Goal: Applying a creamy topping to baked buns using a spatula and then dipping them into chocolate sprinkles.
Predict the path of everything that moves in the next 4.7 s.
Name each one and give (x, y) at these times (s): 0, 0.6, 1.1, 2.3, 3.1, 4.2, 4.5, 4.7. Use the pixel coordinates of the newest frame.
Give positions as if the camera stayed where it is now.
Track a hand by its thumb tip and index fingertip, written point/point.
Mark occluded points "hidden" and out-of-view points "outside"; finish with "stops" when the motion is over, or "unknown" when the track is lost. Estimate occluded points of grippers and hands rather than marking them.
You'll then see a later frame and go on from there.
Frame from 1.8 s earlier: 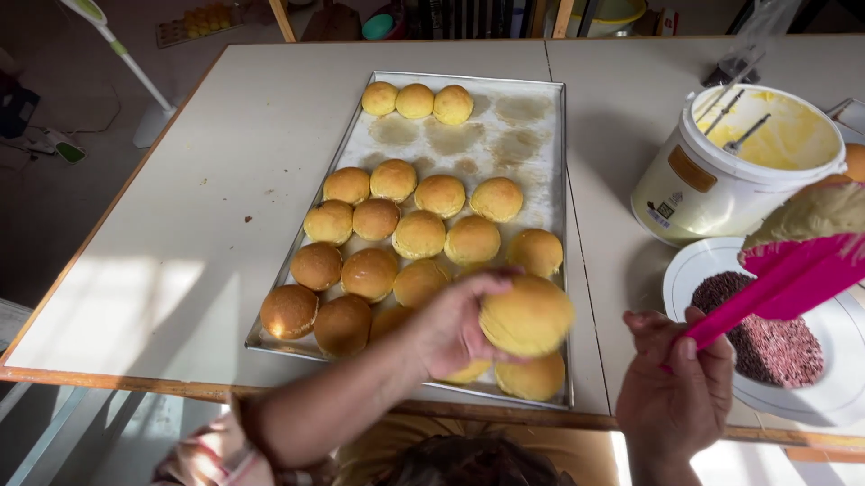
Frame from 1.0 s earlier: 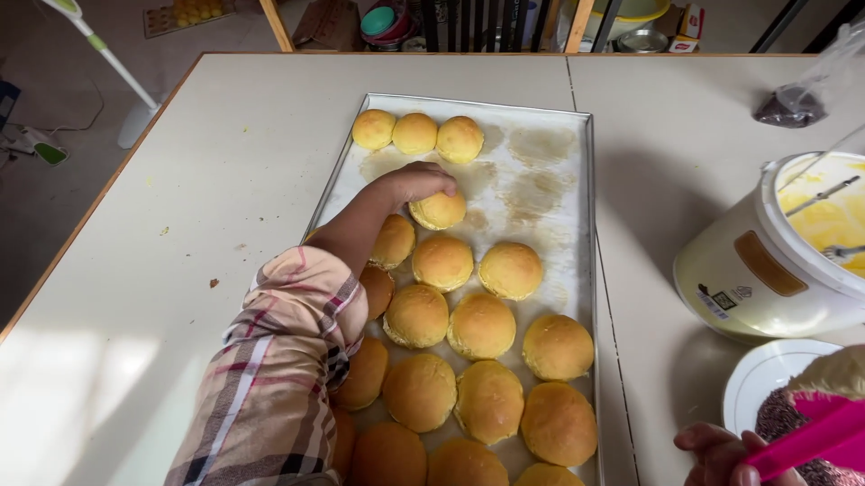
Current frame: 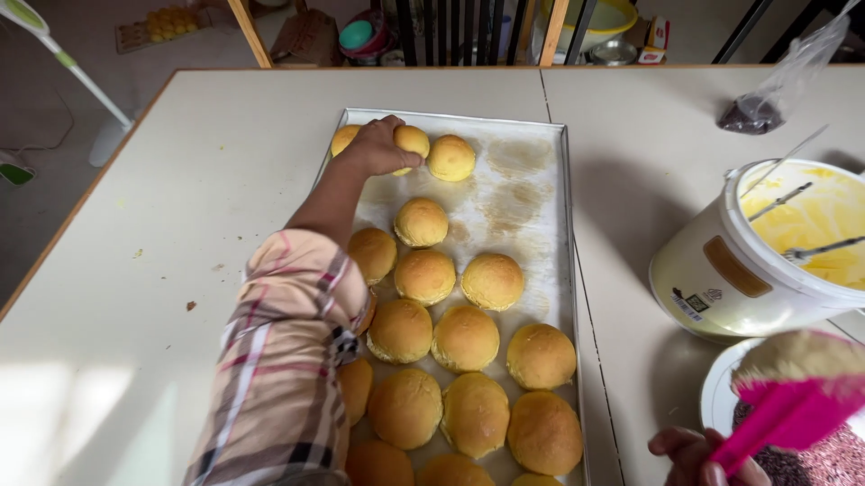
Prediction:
pink spatula: (784, 409) outside outside outside outside outside outside outside
golden baked bun: (408, 146) outside outside outside outside outside outside outside
left hand: (423, 163)/(404, 127) outside outside outside outside outside outside outside
right hand: (712, 472)/(705, 424) outside outside outside outside outside outside outside

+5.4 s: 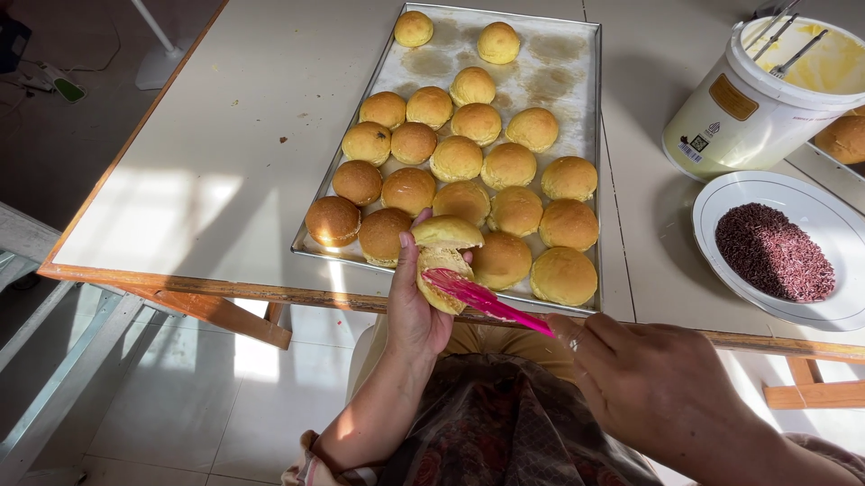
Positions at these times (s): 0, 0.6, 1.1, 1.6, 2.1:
pink spatula: (480, 298) (509, 324) (477, 300) (492, 288) (671, 243)
golden baked bun: (445, 261) (433, 258) (422, 251) (421, 251) (444, 277)
left hand: (402, 237)/(428, 211) (387, 236)/(412, 209) (376, 241)/(391, 206) (375, 239)/(393, 207) (402, 239)/(430, 239)
right hand: (576, 353)/(554, 320) (609, 374)/(591, 339) (565, 359)/(542, 323) (594, 343)/(567, 306) (733, 330)/(742, 293)

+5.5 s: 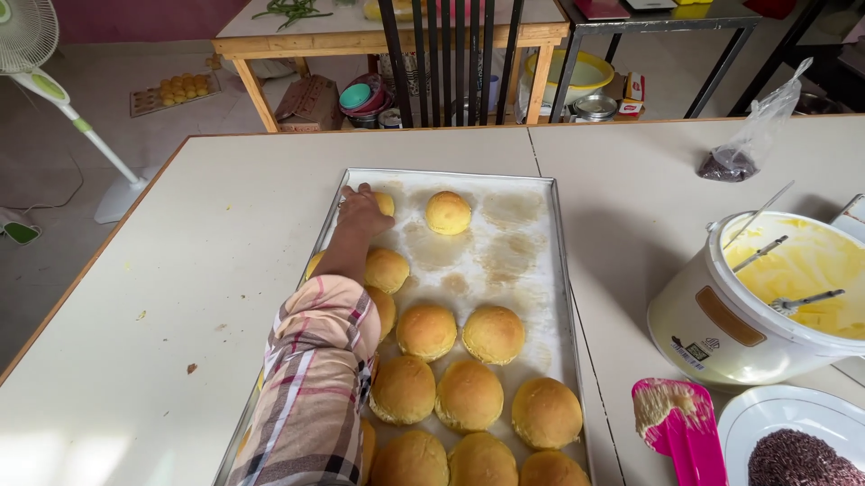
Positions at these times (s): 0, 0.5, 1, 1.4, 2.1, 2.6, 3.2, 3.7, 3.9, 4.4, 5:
pink spatula: hidden (743, 462) outside outside outside outside outside outside outside outside outside
golden baked bun: (378, 205) (450, 297) outside outside outside outside outside outside outside outside outside
left hand: (392, 223)/(366, 194) (466, 286)/(457, 240) outside outside outside outside outside outside outside outside outside

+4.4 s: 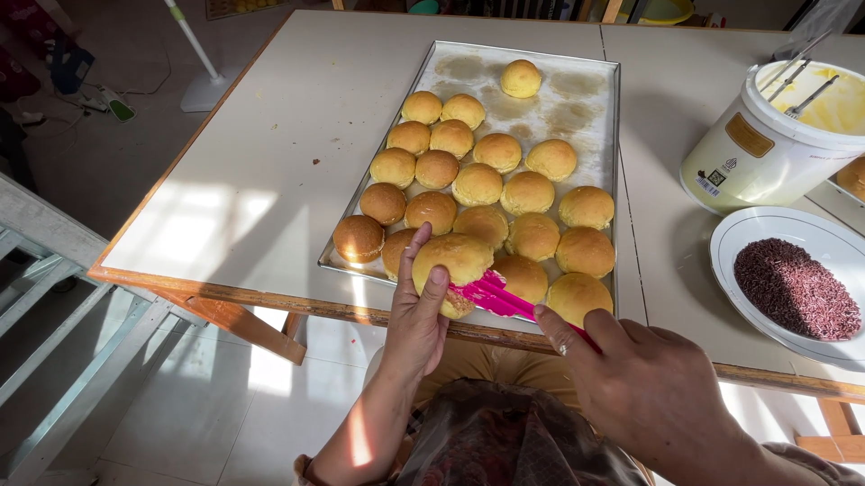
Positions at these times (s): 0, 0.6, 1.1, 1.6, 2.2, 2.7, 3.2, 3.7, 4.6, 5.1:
pink spatula: (500, 298) (510, 292) (500, 305) (484, 305) (490, 310) (488, 323) (554, 292) (717, 228) (761, 234) (754, 227)
golden baked bun: (453, 267) (451, 270) (433, 265) (428, 264) (423, 268) (412, 267) (417, 277) (589, 336) (529, 110) (513, 118)
left hand: (437, 269)/(425, 226) (442, 272)/(423, 226) (419, 266)/(403, 225) (408, 265)/(396, 226) (381, 264)/(397, 233) (364, 261)/(386, 233) (359, 261)/(399, 241) (592, 308)/(589, 283) (543, 92)/(533, 98) (553, 77)/(528, 47)
right hand: (596, 349)/(545, 317) (601, 347)/(547, 303) (596, 372)/(562, 328) (591, 365)/(553, 321) (608, 374)/(556, 332) (603, 385)/(550, 348) (626, 358)/(608, 323) (649, 315)/(659, 280) (714, 292)/(720, 263) unknown

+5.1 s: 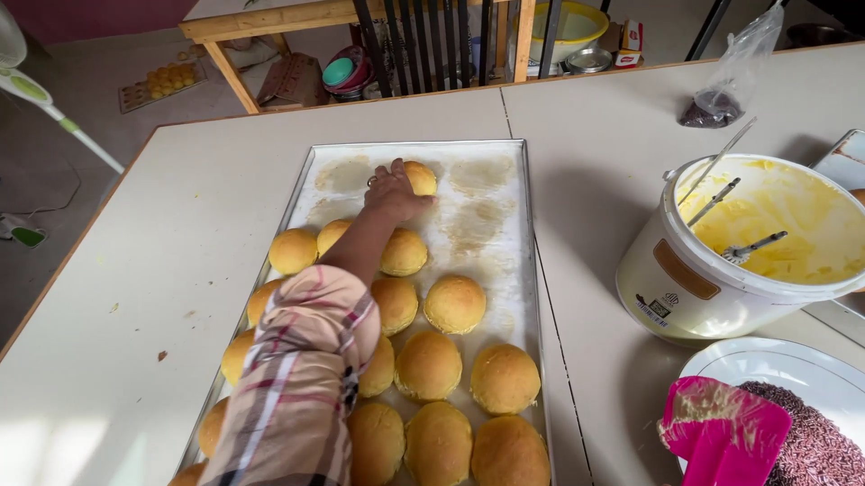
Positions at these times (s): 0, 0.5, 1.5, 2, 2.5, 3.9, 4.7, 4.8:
pink spatula: (707, 430) (694, 425) outside outside outside outside outside outside
golden baked bun: (416, 180) (453, 204) outside outside outside outside outside outside
left hand: (430, 199)/(397, 164) (475, 214)/(450, 181) outside outside outside outside outside outside

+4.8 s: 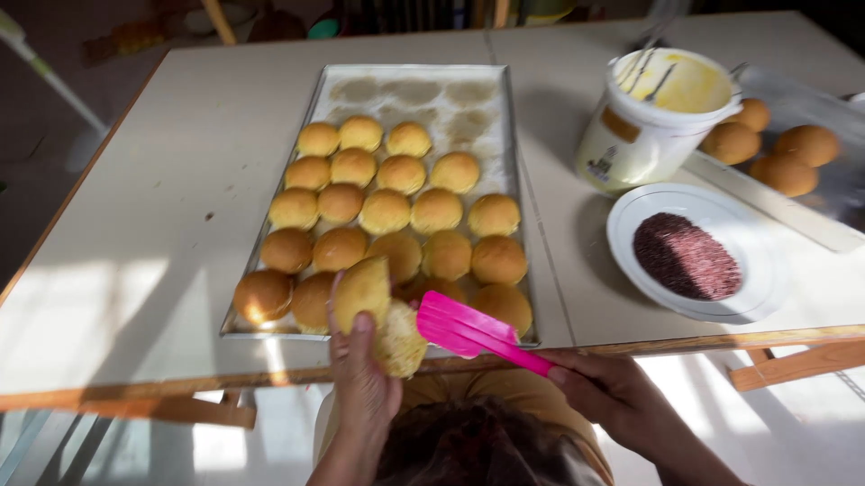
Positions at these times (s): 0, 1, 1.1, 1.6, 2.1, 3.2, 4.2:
pink spatula: (476, 332) (666, 97) (669, 95) (671, 72) (752, 62) (479, 346) (428, 355)
golden baked bun: (378, 315) (387, 281) (382, 282) (371, 287) (363, 305) (348, 308) (340, 302)
left hand: (364, 316)/(340, 276) (345, 282)/(374, 245) (343, 288)/(370, 250) (326, 286)/(354, 258) (316, 293)/(351, 257) (317, 318)/(322, 262) (316, 311)/(307, 267)
right hand: (557, 378)/(528, 355) (704, 81)/(701, 84) (700, 79)/(690, 89) (704, 82)/(705, 76) (791, 112)/(797, 102) (575, 358)/(548, 347) (517, 405)/(497, 370)

